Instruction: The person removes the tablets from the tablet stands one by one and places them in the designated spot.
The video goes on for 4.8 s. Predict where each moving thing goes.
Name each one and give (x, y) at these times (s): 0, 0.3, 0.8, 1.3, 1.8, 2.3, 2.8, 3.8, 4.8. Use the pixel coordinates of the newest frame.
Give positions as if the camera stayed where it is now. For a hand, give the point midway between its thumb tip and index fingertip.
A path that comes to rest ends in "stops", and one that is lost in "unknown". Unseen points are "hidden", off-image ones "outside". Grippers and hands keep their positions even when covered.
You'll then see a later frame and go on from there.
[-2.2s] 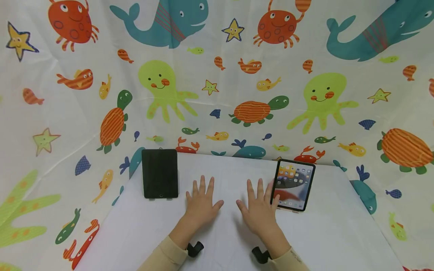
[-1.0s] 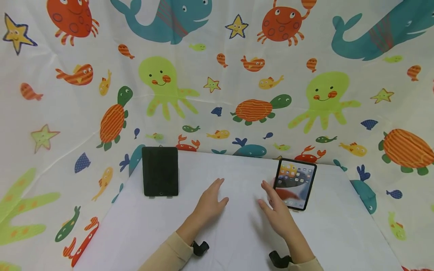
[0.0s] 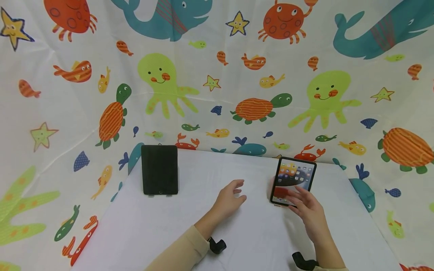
left hand: (242, 188) (244, 188) (249, 186) (256, 182) (260, 175) (264, 170) (268, 168) (274, 164) (277, 166)
right hand: (292, 190) (298, 191) (309, 189) (320, 185) (322, 179) (321, 173) (316, 169) stops

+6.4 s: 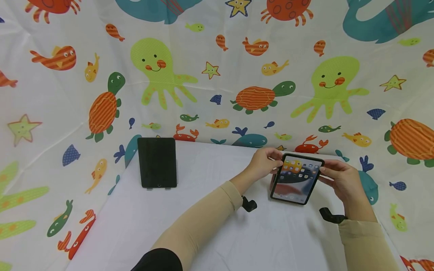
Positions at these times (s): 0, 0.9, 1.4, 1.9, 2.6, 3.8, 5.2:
tablet with lit screen: (297, 179) (294, 189) (292, 198) (290, 205) (286, 213) (283, 234) (277, 234)
left hand: (280, 160) (277, 167) (274, 174) (271, 180) (267, 187) (263, 208) (254, 208)
right hand: (317, 163) (312, 170) (308, 177) (305, 183) (299, 191) (295, 211) (293, 213)

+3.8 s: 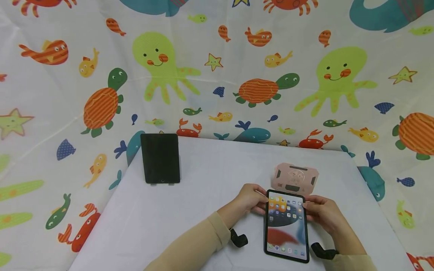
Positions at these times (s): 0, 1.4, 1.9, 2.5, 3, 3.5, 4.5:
tablet with lit screen: (286, 226) (269, 216) (264, 215) stops
left hand: (266, 200) (257, 199) (254, 197) (252, 196) (249, 194) (240, 187) (216, 178)
right hand: (298, 203) (296, 205) (296, 204) (297, 205) (298, 199) (289, 192) (260, 179)

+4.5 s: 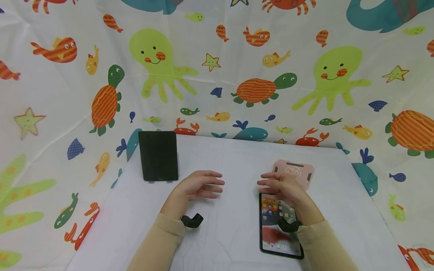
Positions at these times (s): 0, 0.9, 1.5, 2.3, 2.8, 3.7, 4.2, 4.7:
left hand: (216, 179) (192, 172) (182, 168) (164, 163) (154, 160) (135, 154) (123, 148) (123, 144)
right hand: (260, 179) (241, 173) (231, 172) (218, 168) (207, 164) (196, 159) (192, 156) (187, 153)

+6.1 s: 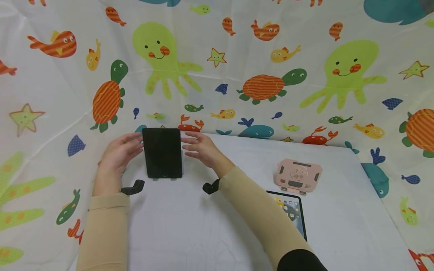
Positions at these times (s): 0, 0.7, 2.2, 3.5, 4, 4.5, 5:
black tablet with dark screen: (163, 154) (162, 154) (161, 156) (165, 166) (169, 171) (174, 177) (177, 181)
left hand: (135, 135) (136, 137) (135, 139) (141, 147) (146, 151) (151, 156) (156, 160)
right hand: (180, 138) (176, 138) (173, 140) (179, 144) (183, 148) (187, 153) (191, 158)

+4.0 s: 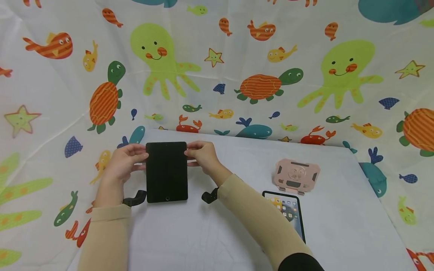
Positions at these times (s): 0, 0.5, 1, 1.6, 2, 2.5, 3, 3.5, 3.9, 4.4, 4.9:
black tablet with dark screen: (167, 172) (171, 177) (175, 182) (180, 187) (184, 191) (187, 195) (192, 198) (196, 201) (198, 204) (200, 207) (200, 209)
left hand: (143, 151) (149, 156) (153, 160) (160, 166) (164, 168) (168, 172) (174, 174) (179, 179) (181, 181) (182, 184) (183, 185)
right hand: (180, 148) (185, 153) (188, 158) (195, 164) (198, 168) (202, 172) (207, 177) (211, 180) (214, 182) (215, 186) (216, 187)

